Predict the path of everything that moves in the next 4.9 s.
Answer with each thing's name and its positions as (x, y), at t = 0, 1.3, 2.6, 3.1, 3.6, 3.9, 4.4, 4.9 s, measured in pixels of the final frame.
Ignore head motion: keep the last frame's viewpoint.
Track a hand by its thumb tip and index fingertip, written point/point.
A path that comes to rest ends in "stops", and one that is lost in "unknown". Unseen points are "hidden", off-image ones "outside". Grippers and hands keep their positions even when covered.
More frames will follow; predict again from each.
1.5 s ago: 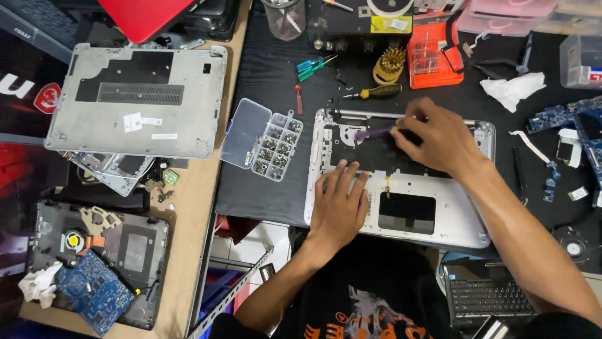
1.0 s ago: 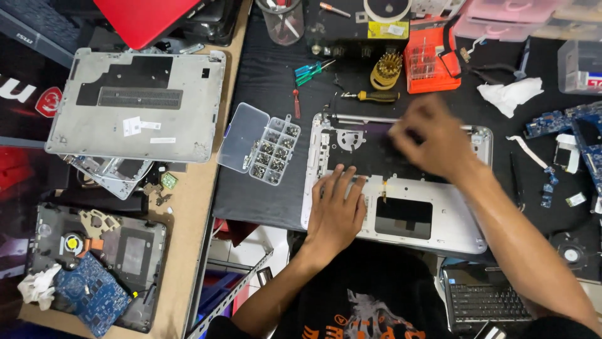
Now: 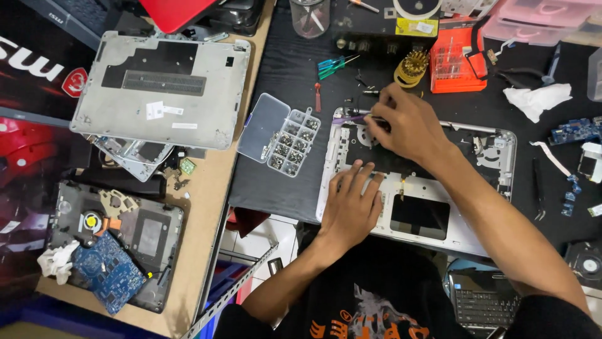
purple toothbrush: (362, 118) (356, 105) (448, 132) (455, 155) (480, 155) (475, 165) (487, 132) (478, 141)
right hand: (369, 117)/(380, 120) (357, 104)/(374, 98) (455, 133)/(467, 132) (457, 157)/(466, 157) (489, 160)/(502, 164) (482, 164)/(499, 167) (500, 138)/(512, 142) (481, 144)/(497, 143)

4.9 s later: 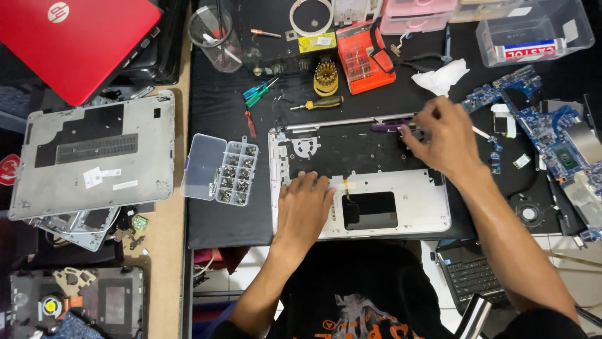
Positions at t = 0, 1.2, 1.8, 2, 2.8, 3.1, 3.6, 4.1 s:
purple toothbrush: (400, 126) (314, 130) (303, 133) (305, 132) (302, 134) (301, 135) (295, 136) (346, 108)
right hand: (402, 128)/(415, 124) (323, 129)/(336, 131) (306, 130)/(320, 132) (315, 130)/(327, 133) (309, 133)/(322, 133) (308, 133)/(321, 132) (296, 137)/(311, 137) (357, 100)/(365, 97)

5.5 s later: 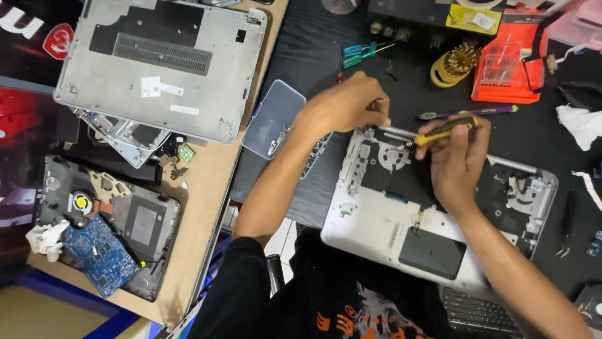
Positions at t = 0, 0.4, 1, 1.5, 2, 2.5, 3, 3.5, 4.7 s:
yellow and black screwdriver: (440, 133) (402, 142) (396, 147) (396, 147) (387, 152) (384, 158) hidden hidden hidden
silver laptop palmrest chassis: (436, 209) (437, 223) (435, 224) stops
left hand: (388, 121)/(375, 126) (379, 130)/(371, 134) (377, 126)/(371, 134) (376, 129)/(370, 135) (376, 129)/(371, 135) (371, 126)/(371, 135) (370, 126)/(369, 134) stops
right hand: (463, 126)/(456, 118) (396, 143)/(428, 126) (381, 142)/(413, 127) (384, 146)/(414, 134) (372, 155)/(397, 138) (361, 155)/(376, 142) (372, 156)/(364, 153) (372, 158)/(369, 152) (372, 161)/(363, 149)

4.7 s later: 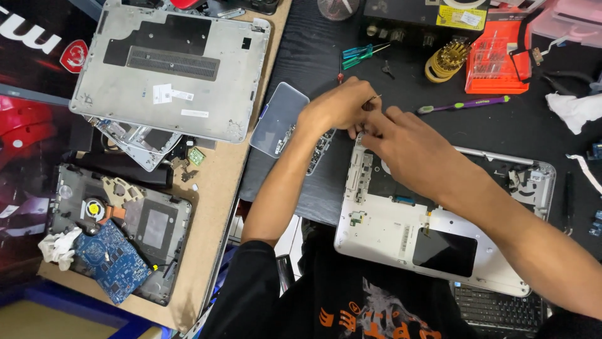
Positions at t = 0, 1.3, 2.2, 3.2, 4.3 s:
yellow and black screwdriver: hidden hidden (418, 140) (418, 138) (468, 122)
left hand: (373, 117)/(372, 129) (378, 121)/(375, 126) (382, 122)/(382, 115) (320, 125)/(314, 126) (367, 144)/(370, 142)
right hand: (379, 151)/(369, 140) (384, 150)/(381, 138) (412, 140)/(409, 135) (415, 138)/(408, 133) (463, 127)/(466, 117)

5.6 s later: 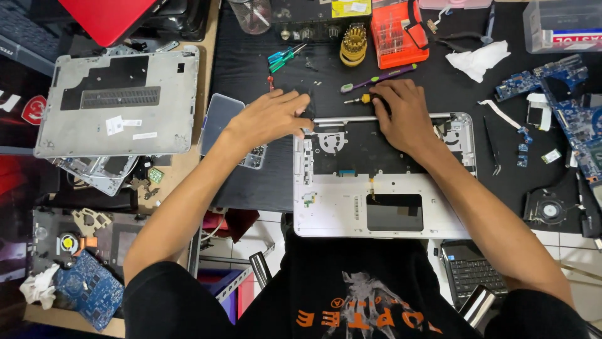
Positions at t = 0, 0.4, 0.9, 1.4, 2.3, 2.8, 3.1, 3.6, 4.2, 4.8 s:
black tweezers: (491, 145) (491, 145) (489, 140) (487, 136) (318, 110) (313, 119) (310, 124) (312, 117) (331, 115) (442, 72)
small metal hinge bracket: hidden hidden hidden hidden hidden hidden hidden hidden (309, 132) (316, 109)
left hand: (305, 137)/(299, 126) (302, 136)/(307, 127) (303, 136)/(313, 129) (346, 149)/(347, 139) (301, 150)/(299, 141) (300, 149)/(297, 139) (299, 150)/(297, 140) (300, 150)/(297, 140) (305, 142)/(305, 134) (319, 96)/(328, 98)
right hand: (375, 99)/(371, 92) (376, 100)/(371, 93) (456, 103)/(461, 99) (494, 143)/(502, 146) (315, 116)/(316, 108) (310, 123)/(312, 120) (308, 123)/(310, 126) (313, 117)/(315, 120) (329, 120)/(332, 120) (443, 77)/(443, 71)

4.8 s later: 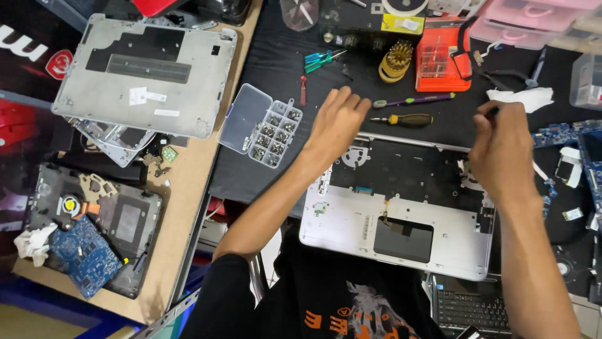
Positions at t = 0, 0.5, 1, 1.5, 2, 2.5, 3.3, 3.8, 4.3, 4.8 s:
purple toothbrush: (414, 100) (414, 100) (414, 100) (414, 100) (414, 100) (413, 104) (365, 135) (374, 127) (397, 113) (394, 118)
black tweezers: (489, 115) (461, 120) (467, 126) (473, 133) stops
small metal hinge bracket: (347, 122) (353, 106) stops
left hand: (351, 109)/(360, 112) (348, 105)/(348, 106) (347, 136)/(341, 126) (344, 128)/(337, 126) (344, 128)/(337, 125) (344, 128)/(337, 126) (339, 124)/(334, 124) (337, 124)/(333, 123) (339, 123)/(335, 123) (347, 129)/(340, 127)
right hand: (484, 116)/(485, 111) (470, 125)/(467, 119) (416, 131)/(425, 110) (411, 127)/(408, 116) (406, 128)/(403, 119) (422, 108)/(420, 96) (383, 131)/(378, 135) (385, 120)/(384, 124) (407, 114)/(406, 110) (413, 129)/(416, 127)

